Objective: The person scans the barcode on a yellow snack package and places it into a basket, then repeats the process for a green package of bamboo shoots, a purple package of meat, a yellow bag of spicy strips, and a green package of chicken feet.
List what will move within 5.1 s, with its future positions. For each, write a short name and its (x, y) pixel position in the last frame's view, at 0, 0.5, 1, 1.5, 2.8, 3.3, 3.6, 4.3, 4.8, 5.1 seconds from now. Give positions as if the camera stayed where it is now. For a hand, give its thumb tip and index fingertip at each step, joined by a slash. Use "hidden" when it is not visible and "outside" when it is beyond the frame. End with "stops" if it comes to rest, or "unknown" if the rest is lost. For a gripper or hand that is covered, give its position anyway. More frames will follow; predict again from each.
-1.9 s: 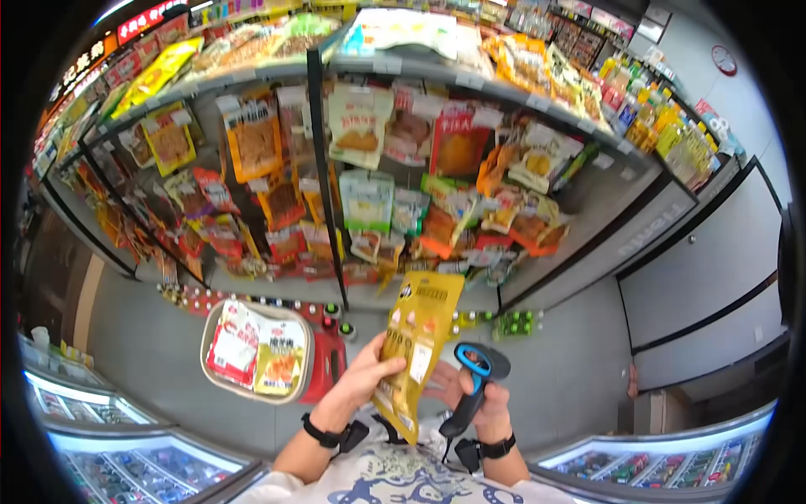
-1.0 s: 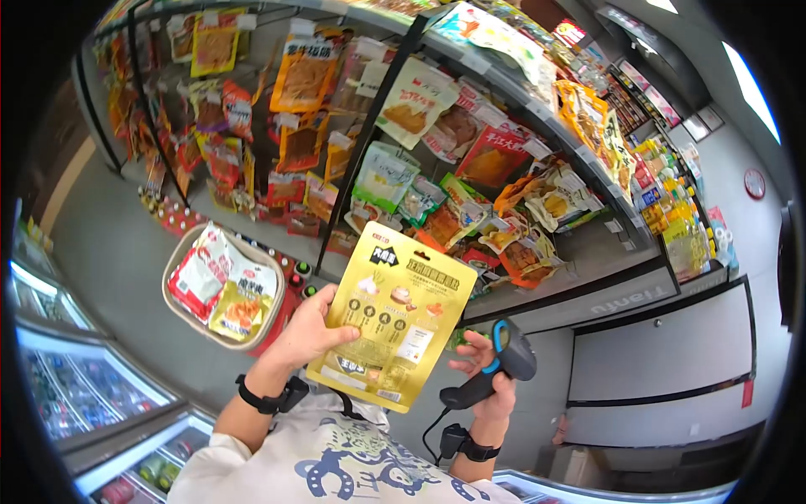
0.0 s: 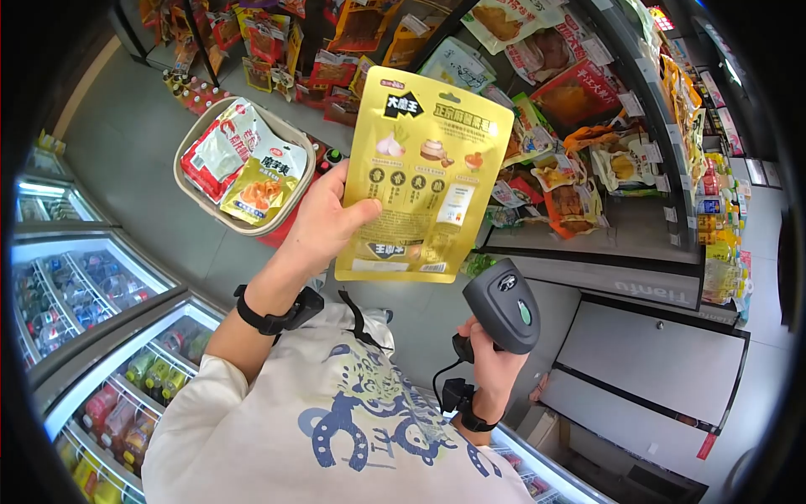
yellow snack package: (421, 176) (433, 163) (415, 152) (424, 154) (440, 185) (454, 202) (456, 210) (456, 224) (455, 209) (446, 191)
handheld barcode scanner: (501, 309) (493, 302) (477, 295) (467, 290) (508, 308) (516, 317) (516, 315) (521, 317) (528, 310) (498, 312)
left hand: (380, 205)/(383, 170) (376, 183)/(380, 155) (363, 169)/(371, 148) (357, 183)/(374, 159) (362, 207)/(378, 183) (369, 218)/(385, 196) (369, 219)/(386, 198) (374, 204)/(393, 197) (373, 193)/(392, 186) (363, 176)/(382, 172)
right hand: (474, 324)/(481, 310) (473, 317)/(476, 308) (455, 314)/(463, 301) (446, 311)/(458, 295) (467, 322)/(483, 305) (481, 324)/(489, 312) (474, 325)/(490, 310) (475, 327)/(491, 310) (490, 320)/(500, 304) (471, 328)/(485, 313)

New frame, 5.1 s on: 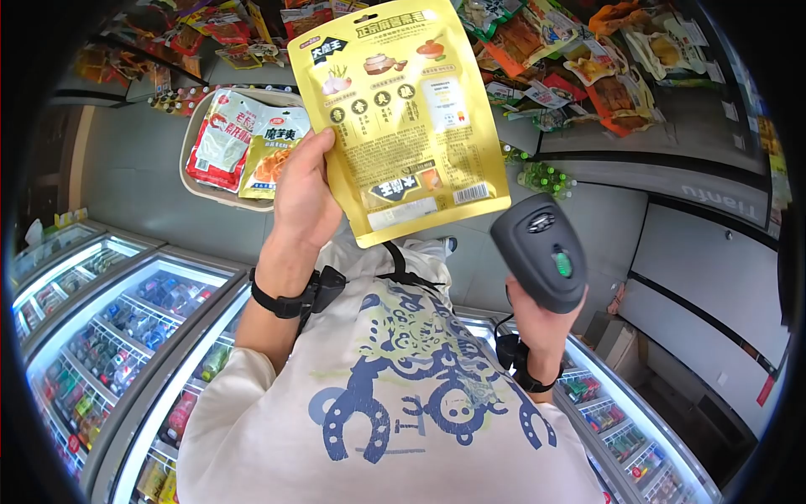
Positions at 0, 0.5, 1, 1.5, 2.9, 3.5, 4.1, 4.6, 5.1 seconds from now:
yellow snack package: (399, 120) (392, 117) (380, 126) (244, 170) (240, 139) stops
handheld barcode scanner: (540, 253) (513, 265) (508, 268) (501, 269) (552, 274) (621, 255) (644, 254) (642, 268) (625, 278)
left hand: (327, 129)/(354, 113) (321, 129)/(345, 114) (323, 144)/(343, 127) (233, 189)/(238, 177) (257, 147)/(244, 138) (421, 138)/(416, 127) (468, 148)/(461, 136) (487, 164)/(480, 151) (496, 186)/(491, 171)
right hand: (508, 277)/(524, 255) (492, 288)/(507, 266) (489, 293)/(501, 272) (489, 293)/(500, 281) (539, 293)/(548, 290) (618, 276)/(621, 265) (641, 271)/(642, 263) (638, 282)/(639, 276) (623, 291)/(624, 285)

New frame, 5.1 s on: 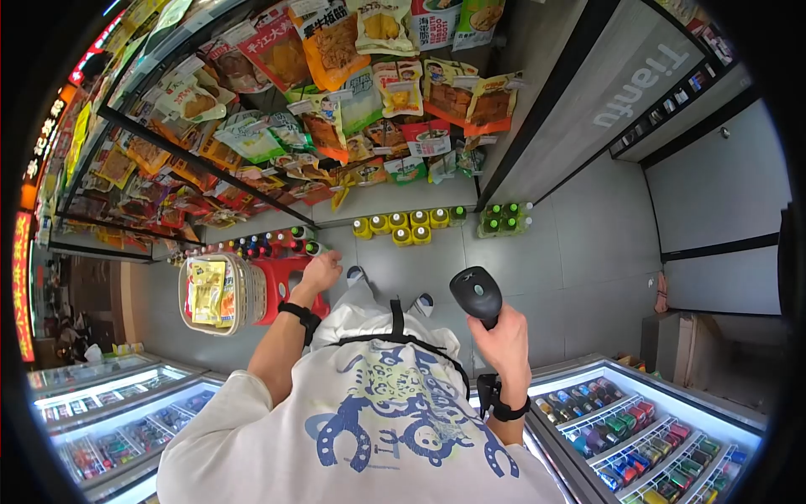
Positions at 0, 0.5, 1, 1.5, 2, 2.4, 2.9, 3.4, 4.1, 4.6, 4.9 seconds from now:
handheld barcode scanner: (476, 296) (426, 274) (332, 251) (294, 262) (284, 274) (281, 276) (278, 238) (316, 183) (337, 189) (326, 202) (323, 193)
left hand: (339, 269)/(338, 258) (330, 261)/(330, 253) (292, 265)/(294, 260) (276, 262)/(278, 257) (280, 260)/(282, 252) (282, 268)/(282, 260) (269, 271)/(269, 264) (293, 230)/(291, 224) (296, 171)/(293, 158) (296, 158)/(288, 148) (278, 157)/(276, 156)
right hand: (475, 314)/(486, 306) (423, 295)/(437, 286) (334, 271)/(347, 258) (290, 279)/(304, 267) (279, 291)/(294, 281) (276, 291)/(291, 281) (280, 251)/(294, 240) (319, 196)/(330, 183) (331, 204)/(347, 197) (316, 217)/(333, 214) (313, 208)/(330, 205)

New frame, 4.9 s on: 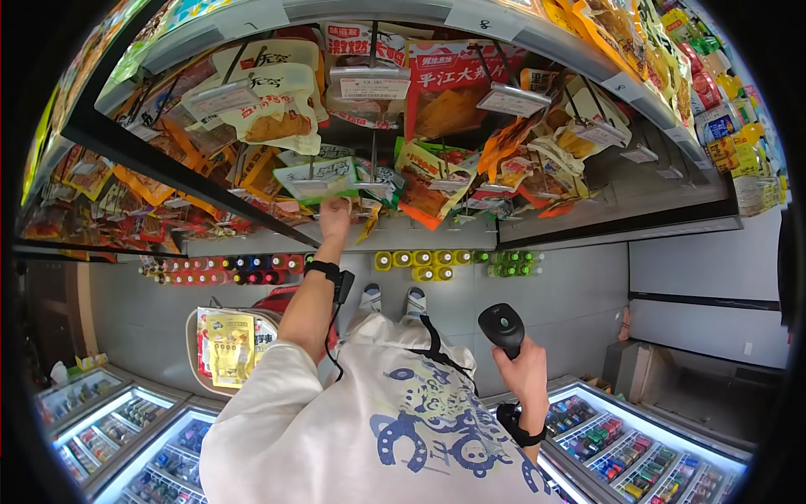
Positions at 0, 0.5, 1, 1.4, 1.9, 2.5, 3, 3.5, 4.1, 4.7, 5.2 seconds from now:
handheld barcode scanner: (501, 329) (499, 320) (503, 310) (505, 297) (508, 292) (491, 301) (418, 346) (332, 403) (317, 430) (295, 439) (289, 435)
green bamboo shoot package: (317, 180) (314, 177) (321, 179) (315, 202) (344, 237) (351, 302) (294, 358) (241, 414) (233, 467) (225, 472) (217, 462)
left hand: (352, 208)/(343, 201) (307, 181)/(285, 168) (312, 203)/(300, 196) (307, 222)/(302, 221) (320, 253)/(314, 252) (328, 323)/(328, 308) (285, 367)/(282, 349) (240, 416)/(239, 397) (235, 425)/(243, 418) (233, 436)/(243, 420) (230, 420)/(240, 416)
right hand: (498, 348)/(508, 342) (495, 340)/(507, 334) (501, 330)/(512, 323) (507, 317)/(519, 310) (515, 311)/(523, 301) (504, 319)/(510, 304) (429, 365)/(430, 346) (347, 423)/(345, 409) (335, 451)/(323, 439) (314, 458)/(302, 449) (305, 454)/(295, 445)

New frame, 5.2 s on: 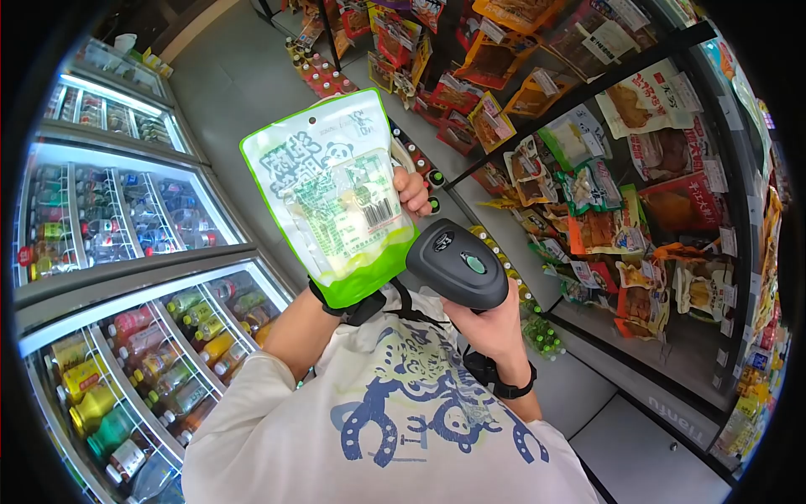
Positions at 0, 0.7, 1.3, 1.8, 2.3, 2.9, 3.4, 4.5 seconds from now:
handheld barcode scanner: (457, 265) (455, 268) (470, 274) (504, 286) (513, 329) (505, 324) (537, 326) (538, 312)
green bamboo shoot package: (331, 198) (332, 196) (351, 205) (316, 185) (319, 137) stops
left hand: (384, 185)/(391, 195) (381, 182)/(392, 191) (356, 198)/(380, 207) (292, 175)/(289, 177) (303, 121)/(296, 114) (327, 153)/(325, 129) (372, 234)/(371, 223) (352, 255)/(354, 257)
right hand: (445, 300)/(448, 281) (447, 305)/(451, 285) (459, 306)/(462, 289) (486, 312)/(488, 307) (492, 347)/(493, 347) (490, 343)/(494, 341) (524, 345)/(524, 344) (531, 336)/(536, 327)

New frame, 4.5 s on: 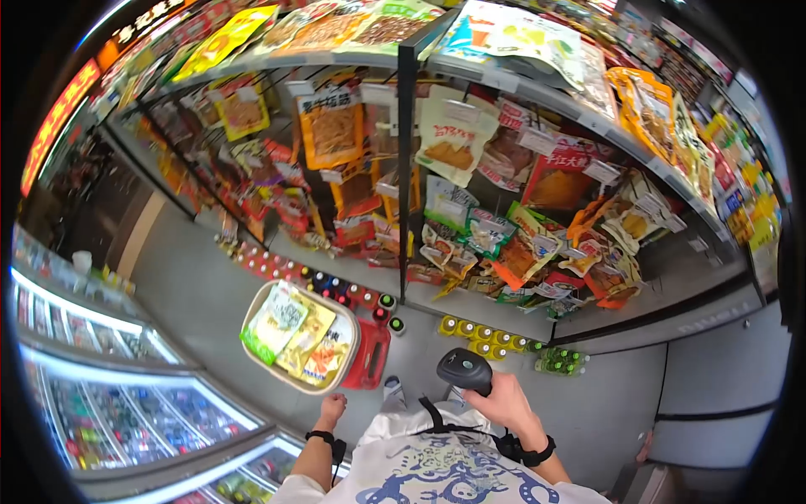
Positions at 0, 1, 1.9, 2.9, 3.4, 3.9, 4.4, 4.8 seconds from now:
handheld barcode scanner: (465, 372) (510, 372) (592, 354) (501, 358) (381, 402) (365, 397) (385, 374) (392, 348)
left hand: (343, 399)/(346, 400) (370, 387)/(367, 383) (509, 307)/(507, 288) (382, 345)/(379, 329) (311, 397)/(311, 388) (313, 400)/(309, 388) (320, 383)/(315, 371) (320, 370)/(315, 356)
right hand: (467, 393)/(475, 382) (510, 396)/(514, 383) (590, 371)/(586, 371) (502, 379)/(506, 373) (379, 425)/(398, 420) (363, 418)/(387, 415) (387, 394)/(400, 387) (395, 368)/(406, 361)

